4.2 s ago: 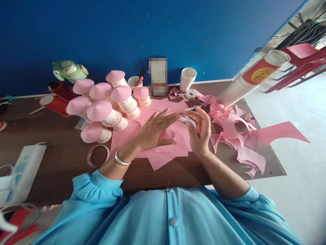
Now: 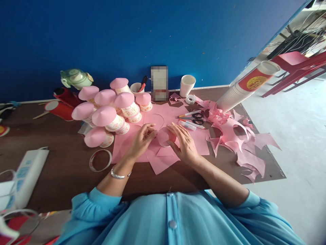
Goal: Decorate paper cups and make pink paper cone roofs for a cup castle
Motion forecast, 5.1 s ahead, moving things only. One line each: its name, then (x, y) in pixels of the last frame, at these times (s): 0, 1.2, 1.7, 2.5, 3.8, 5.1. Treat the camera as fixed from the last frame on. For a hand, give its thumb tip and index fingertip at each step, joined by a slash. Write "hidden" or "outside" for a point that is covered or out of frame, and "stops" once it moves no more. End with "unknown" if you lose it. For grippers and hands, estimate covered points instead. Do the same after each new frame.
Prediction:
left hand: (157, 131)/(156, 126) (162, 133)/(160, 128) (163, 134)/(161, 129) (163, 136)/(161, 120) (165, 135)/(158, 141) (164, 145)/(168, 138)
right hand: (169, 140)/(168, 124) (162, 138)/(161, 122) (161, 136)/(162, 120) (167, 141)/(170, 121) (167, 139)/(171, 119) (162, 139)/(165, 120)

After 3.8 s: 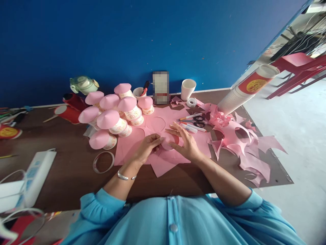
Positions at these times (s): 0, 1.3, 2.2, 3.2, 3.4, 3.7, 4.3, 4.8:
left hand: (166, 138)/(160, 143) (166, 147)/(169, 141) (167, 148)/(168, 138) (182, 144)/(186, 136) (182, 144)/(184, 138) (180, 146)/(182, 125) (177, 147)/(176, 125) (170, 147)/(168, 122)
right hand: (168, 142)/(172, 122) (163, 142)/(166, 123) (163, 143)/(167, 124) (197, 124)/(202, 111) (195, 124)/(201, 112) (188, 127)/(193, 114) (176, 130)/(176, 118) (182, 127)/(184, 115)

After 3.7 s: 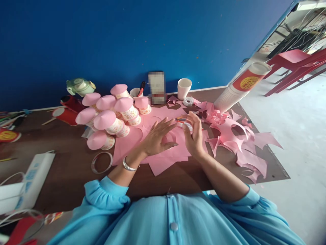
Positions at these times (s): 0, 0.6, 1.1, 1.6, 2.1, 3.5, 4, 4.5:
paper cup with pink cone roof: (168, 138) (168, 139) (167, 139) (167, 139) (167, 140) hidden (151, 128) (141, 131)
left hand: (176, 145)/(178, 124) (173, 145)/(173, 124) (166, 146)/(164, 121) (166, 152)/(161, 125) (174, 150)/(164, 122) unknown
right hand: (183, 125)/(188, 112) (172, 129)/(173, 117) (178, 125)/(180, 114) (172, 130)/(173, 117) (172, 131)/(172, 118) (163, 142)/(159, 131) (157, 140)/(156, 128) (157, 142)/(155, 133)

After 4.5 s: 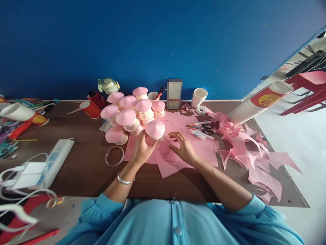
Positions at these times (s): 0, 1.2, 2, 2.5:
paper cup with pink cone roof: (155, 131) (134, 146) (131, 142) (131, 141)
left hand: (159, 139)/(151, 129) (140, 151)/(131, 142) (138, 148)/(128, 140) (139, 147)/(128, 139)
right hand: (168, 144)/(167, 136) (170, 147)/(166, 141) stops

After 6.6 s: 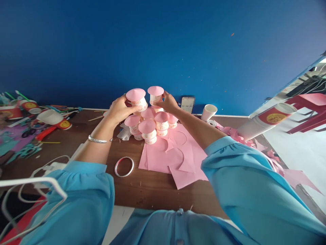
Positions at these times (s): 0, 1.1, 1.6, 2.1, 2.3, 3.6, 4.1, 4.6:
paper cup with pink cone roof: (156, 95) (136, 101) (136, 101) hidden hidden hidden (134, 102) (134, 102)
paper cup with pink cone roof: (137, 99) (120, 97) (119, 98) (139, 95) (150, 95) hidden hidden (128, 112)
left hand: (141, 108)/(136, 100) (128, 108)/(122, 94) (127, 108)/(121, 95) (148, 106)/(141, 97) (157, 106)/(150, 97) unknown
right hand: (154, 103)/(158, 95) (134, 111)/(140, 102) (138, 112)/(140, 102) (156, 106)/(156, 95) (155, 112)/(154, 97) (135, 120)/(137, 107) (168, 145)/(163, 136) (182, 158)/(178, 153)

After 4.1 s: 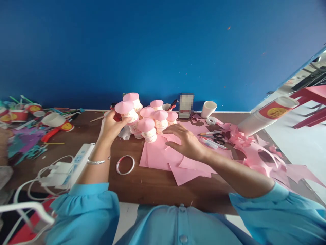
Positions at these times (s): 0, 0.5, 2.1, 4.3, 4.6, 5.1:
paper cup with pink cone roof: (132, 101) (132, 101) (132, 101) (154, 93) stops
paper cup with pink cone roof: hidden (127, 112) (125, 112) (130, 99) stops
right hand: (166, 142)/(161, 134) (181, 155)/(176, 150) (180, 165)/(177, 161) stops

